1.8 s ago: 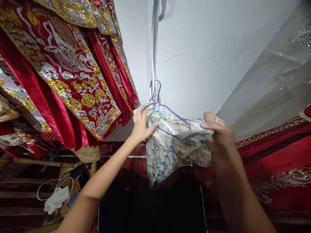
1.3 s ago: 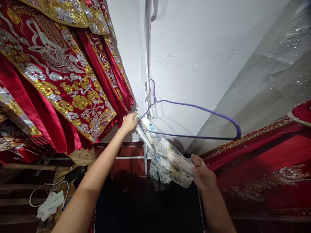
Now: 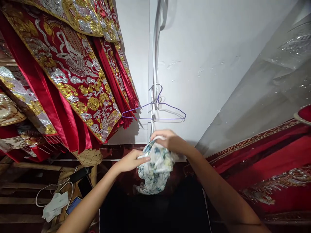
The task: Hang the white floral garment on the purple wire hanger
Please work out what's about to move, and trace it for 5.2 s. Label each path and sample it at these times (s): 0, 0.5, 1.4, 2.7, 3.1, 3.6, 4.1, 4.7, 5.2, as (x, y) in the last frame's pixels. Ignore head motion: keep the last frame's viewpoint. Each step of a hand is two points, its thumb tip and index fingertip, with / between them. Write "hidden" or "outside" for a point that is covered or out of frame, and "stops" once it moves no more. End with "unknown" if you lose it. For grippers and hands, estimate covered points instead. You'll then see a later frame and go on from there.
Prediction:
white floral garment: (155, 166) (148, 161) (148, 147) (159, 149) (164, 142) (171, 135) (177, 146) (132, 166) (152, 148)
purple wire hanger: (155, 110) (155, 110) (169, 118) (159, 114) (165, 103) (164, 99) (176, 110) (133, 129) (147, 111)
left hand: (149, 155)/(144, 162) (134, 156)/(128, 161) (121, 125)/(124, 125) (129, 114)/(129, 116) (144, 101)/(148, 98) (157, 94)/(156, 90) (162, 101)/(164, 107) (130, 130)/(127, 135) (147, 93)/(142, 99)
right hand: (157, 141)/(154, 141) (163, 134)/(160, 130) (169, 137)/(171, 141) (208, 122)/(196, 126) (203, 115)/(197, 123) (210, 101)/(204, 106) (218, 150)/(211, 151) (186, 147)/(185, 139) (191, 114)/(186, 118)

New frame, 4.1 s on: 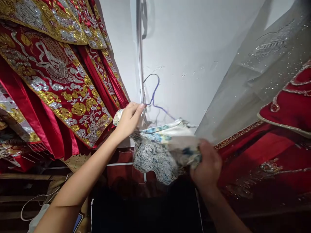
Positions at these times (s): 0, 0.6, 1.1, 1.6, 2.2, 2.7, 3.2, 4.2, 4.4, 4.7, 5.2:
white floral garment: (158, 148) (113, 169) (137, 151) (161, 148) (145, 142) (149, 148) (147, 145) (134, 141) (135, 141) (140, 141) (146, 144)
purple wire hanger: (152, 113) (107, 134) (129, 115) (153, 118) (138, 105) (138, 119) (135, 117) stops
left hand: (143, 105)/(147, 110) (111, 134)/(109, 139) (130, 97)/(126, 104) (147, 109)/(151, 106) (132, 96)/(135, 94) (124, 126)/(120, 115) (131, 134)/(127, 131) (128, 148)/(123, 147) (124, 147)/(125, 141) (140, 160)/(137, 154) (142, 159)/(141, 163)
right hand: (194, 149)/(189, 151) (168, 148)/(166, 141) (172, 116)/(170, 119) (205, 116)/(199, 119) (184, 99)/(181, 103) (188, 127)/(183, 128) (182, 134)/(186, 131) (135, 150)/(136, 154) (139, 152)/(140, 158) (141, 160)/(141, 166) (142, 124)/(140, 129)

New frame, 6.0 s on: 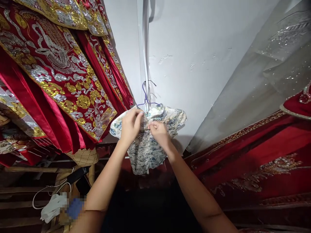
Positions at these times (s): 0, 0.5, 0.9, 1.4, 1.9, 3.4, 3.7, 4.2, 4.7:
white floral garment: (147, 138) (149, 137) (154, 163) (153, 157) (142, 156) (147, 156) (151, 148) (161, 142) (153, 141)
purple wire hanger: (147, 109) (147, 109) (147, 109) (147, 109) (147, 109) (158, 116) (152, 112) (147, 113) (145, 112)
left hand: (141, 113)/(143, 114) (121, 139)/(121, 141) (152, 147)/(154, 149) (146, 157)/(149, 157) (115, 156)/(117, 159) (129, 122)/(134, 119) (124, 120)/(129, 119) (119, 117)/(123, 115) (120, 120)/(123, 118)
right hand: (150, 125)/(149, 131) (151, 150)/(151, 156) (159, 143)/(151, 146) (155, 131)/(150, 126) (157, 131)/(156, 131) (158, 137)/(154, 134) (178, 126)/(189, 105) (184, 115)/(182, 118) (195, 115)/(182, 116)

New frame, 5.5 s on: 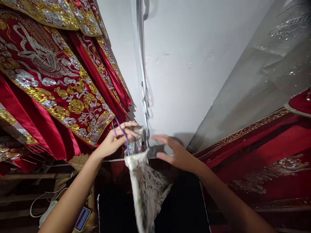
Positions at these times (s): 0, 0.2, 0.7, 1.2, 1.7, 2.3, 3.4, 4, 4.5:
white floral garment: (146, 184) (145, 187) (168, 153) (151, 146) (147, 143) (142, 143) (153, 140) (149, 139) (148, 140)
purple wire hanger: (129, 144) (144, 166) (168, 114) (147, 119) (147, 115) stops
left hand: (132, 137)/(138, 139) (150, 162)/(147, 172) (140, 119)/(141, 101) (128, 137)/(103, 132) (135, 151)/(134, 147) (129, 154)/(125, 150) (147, 164)/(148, 161) (146, 164)/(147, 161) (151, 166)/(153, 167)
right hand: (160, 157)/(153, 139) (163, 139)/(159, 130) (203, 118)/(199, 120) (185, 118)/(180, 122) (171, 145)/(168, 147) (144, 153)/(147, 163) (147, 159)/(147, 166) (146, 162)/(149, 166) (158, 120)/(158, 124)

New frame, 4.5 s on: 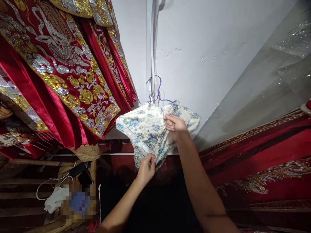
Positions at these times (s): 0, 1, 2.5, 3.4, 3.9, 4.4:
white floral garment: (153, 135) (154, 129) (149, 152) (157, 140) (163, 143) (157, 141)
purple wire hanger: (158, 107) (158, 107) (158, 107) (167, 111) (158, 107) (158, 108)
left hand: (154, 160)/(156, 162) (117, 117)/(119, 119) (135, 155)/(135, 157) (135, 114)/(141, 111) (124, 109)/(127, 108) (129, 109)/(132, 107)
right hand: (165, 116)/(165, 120) (159, 136)/(160, 141) (154, 122)/(151, 115) (185, 130)/(192, 113) (189, 119)/(183, 124) (199, 115)/(183, 125)

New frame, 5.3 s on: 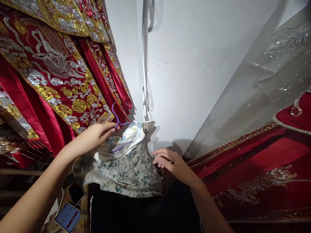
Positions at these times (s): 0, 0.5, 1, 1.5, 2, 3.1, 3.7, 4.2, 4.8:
white floral garment: (125, 163) (144, 145) (153, 138) (146, 144) (145, 139) (144, 141) (145, 139) (144, 143) (145, 141)
purple wire hanger: (121, 134) (143, 113) (148, 115) (142, 121) (140, 118) stops
left hand: (119, 132)/(121, 131) (139, 103)/(140, 107) (143, 107)/(145, 109) (139, 110)/(139, 116) (131, 144)/(134, 142) (143, 161)/(146, 158) (144, 158)/(145, 157) (143, 127)/(145, 122) (117, 142)/(118, 146)
right hand: (158, 159)/(152, 157) (159, 169)/(154, 171) (153, 179)/(149, 180) (145, 141)/(145, 155) (150, 153)/(149, 159) (145, 158)/(146, 161) (148, 127)/(146, 131) (147, 126)/(145, 130) (146, 155)/(147, 161)

